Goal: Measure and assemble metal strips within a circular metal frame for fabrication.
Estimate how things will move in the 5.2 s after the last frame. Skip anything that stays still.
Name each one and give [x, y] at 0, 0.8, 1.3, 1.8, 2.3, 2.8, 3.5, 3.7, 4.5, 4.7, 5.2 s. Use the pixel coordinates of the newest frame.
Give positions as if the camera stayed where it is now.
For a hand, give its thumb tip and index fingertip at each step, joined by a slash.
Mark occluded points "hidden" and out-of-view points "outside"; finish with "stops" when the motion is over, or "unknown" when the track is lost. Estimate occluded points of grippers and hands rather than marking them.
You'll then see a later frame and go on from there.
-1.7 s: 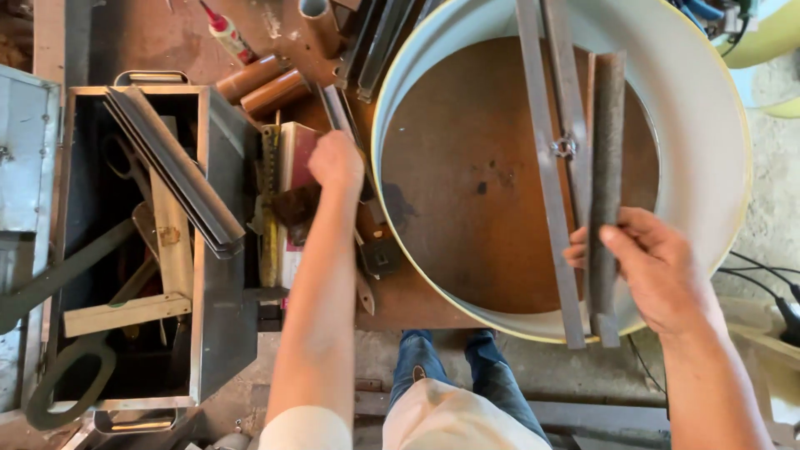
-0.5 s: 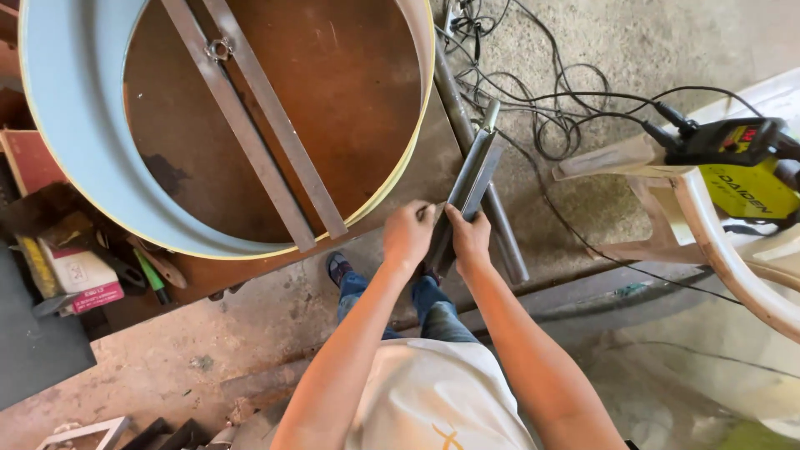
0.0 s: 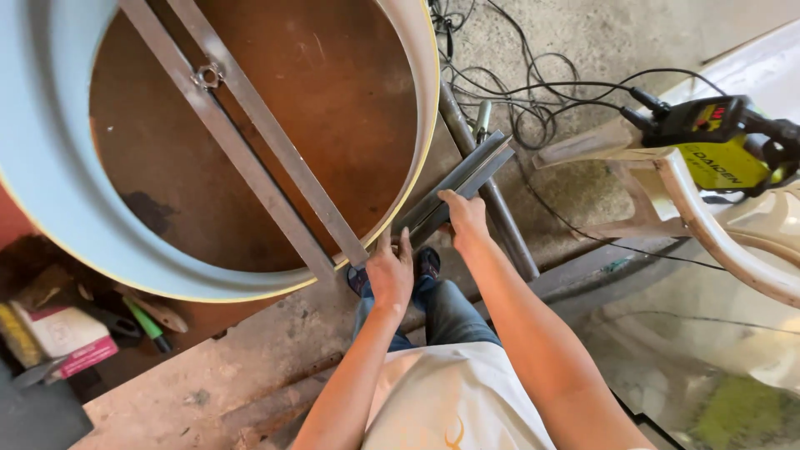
bundle of short dark angle bars: [448, 198] [468, 151] [464, 157] [446, 178] [405, 218] stops
green marker pen: [146, 324] [146, 324] [146, 324] [146, 324] [146, 324] [146, 324] [146, 324] [146, 324] [150, 365] [207, 367] [324, 352]
left hand: [406, 229]/[394, 221] [394, 211]/[383, 209] [393, 212]/[383, 210] [389, 220]/[383, 218] [91, 350]/[85, 355] [75, 299]/[79, 305] [137, 346]/[138, 349] [133, 359]/[132, 363] [123, 348]/[124, 344] [159, 290]/[145, 264] [297, 381]/[280, 369]
right hand: [444, 188]/[446, 190] [515, 127]/[515, 105] [515, 134]/[514, 115] [518, 141]/[517, 127] [585, 178]/[587, 185] [470, 297]/[475, 294] [411, 305]/[418, 297] [348, 309]/[354, 300] [164, 373]/[175, 357] [215, 366]/[220, 350] [331, 325]/[321, 342]

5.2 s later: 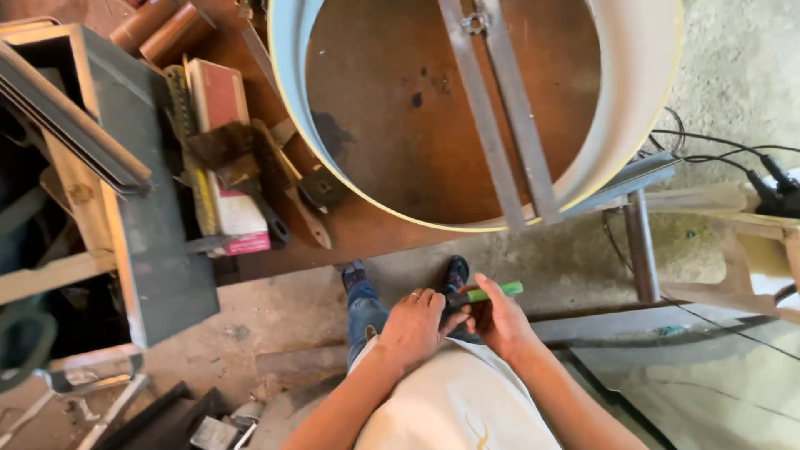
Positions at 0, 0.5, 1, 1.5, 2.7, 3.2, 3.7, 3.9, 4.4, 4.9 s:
green marker pen: [488, 292] [622, 241] [631, 148] [630, 142] [637, 129] [633, 193] [657, 235] [648, 215] [627, 148] [569, 196]
large circular metal frame with yellow rim: [475, 63] [475, 63] [456, 37] [459, 26] [500, 34] [499, 106] [520, 122] [510, 112] [461, 46] outside
pair of metal strips joined by a nut: [475, 22] [475, 22] [461, 18] [463, 7] [489, 7] [490, 91] [516, 127] [505, 113] [463, 38] outside
left hand: [462, 314]/[439, 302] [415, 233]/[375, 227] [384, 195]/[337, 180] [385, 184]/[339, 168] outside outside outside outside outside [540, 253]/[527, 217]
right hand: [482, 274]/[465, 290] [601, 215]/[587, 216] [593, 153]/[590, 163] [597, 146]/[593, 154] [614, 151]/[614, 163] [613, 209]/[610, 214] [647, 254]/[643, 267] [623, 232]/[620, 247] [608, 162]/[602, 184] [550, 210]/[508, 188]

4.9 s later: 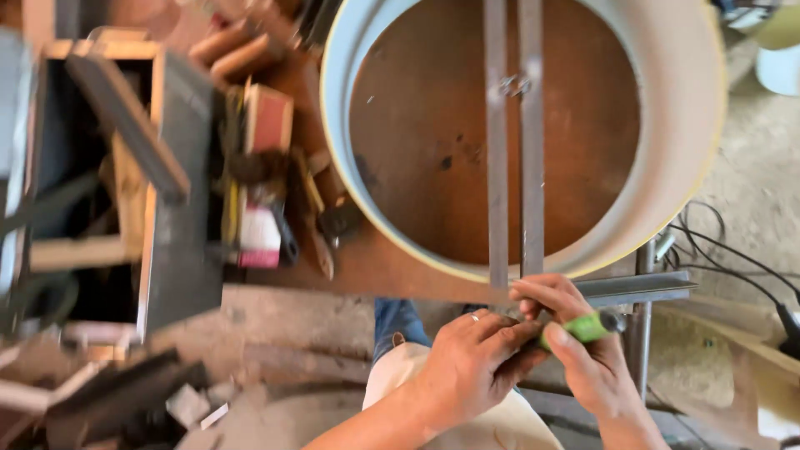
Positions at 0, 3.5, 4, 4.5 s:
green marker pen: [578, 330] [420, 251] stops
left hand: [542, 364]/[536, 328] [701, 369]/[681, 361] unknown

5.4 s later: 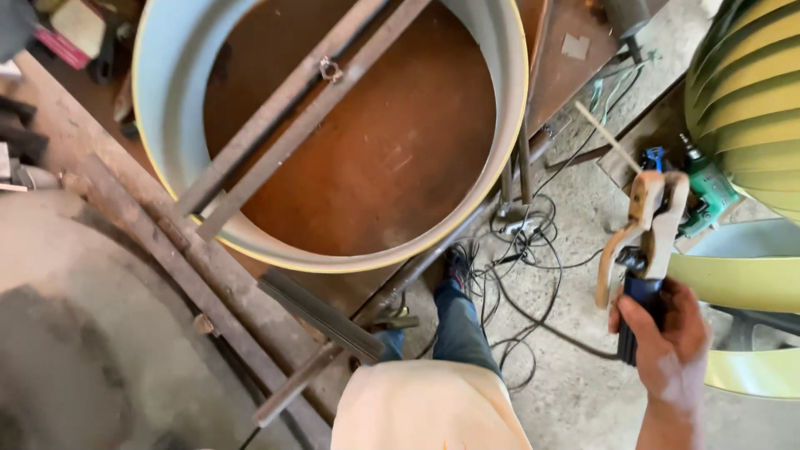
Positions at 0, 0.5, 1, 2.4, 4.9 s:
pair of metal strips joined by a nut: [329, 70] [329, 70] [313, 64] [290, 100] [233, 151]
welding electrode holder with rod: [648, 256] [684, 176] [624, 152] [531, 66] [720, 394]
right hand: [629, 304]/[642, 278] [645, 232]/[659, 216] [597, 210]/[613, 181] [513, 107]/[532, 103] [713, 389]/[715, 377]

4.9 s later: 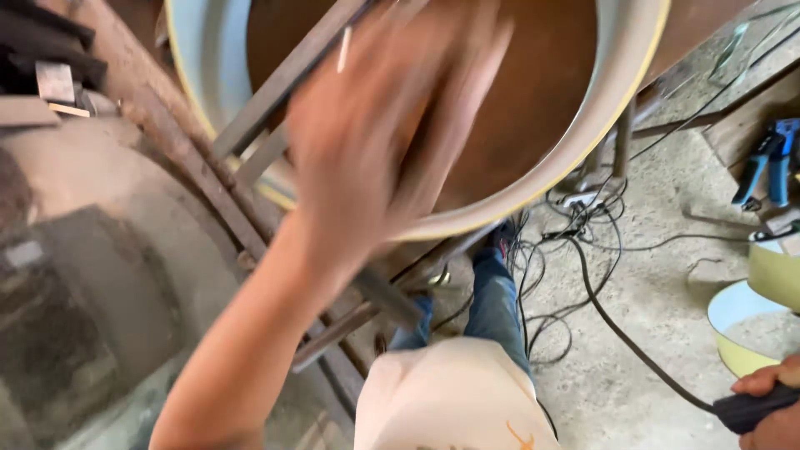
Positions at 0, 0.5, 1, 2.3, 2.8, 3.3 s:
welding electrode holder with rod: [760, 406] [740, 423] [788, 443] hidden hidden hidden
metal welding ground clamp: [436, 279] [449, 277] [437, 273] [374, 144] [351, 132] [341, 129]
left hand: [468, 77]/[459, 71] [459, 304]/[449, 298] [459, 279]/[455, 273] [388, 163]/[388, 177] [370, 146]/[376, 158] [374, 141]/[381, 152]
right hand: [753, 400]/[759, 389] [772, 401]/[747, 413] [798, 409]/[795, 415] unknown

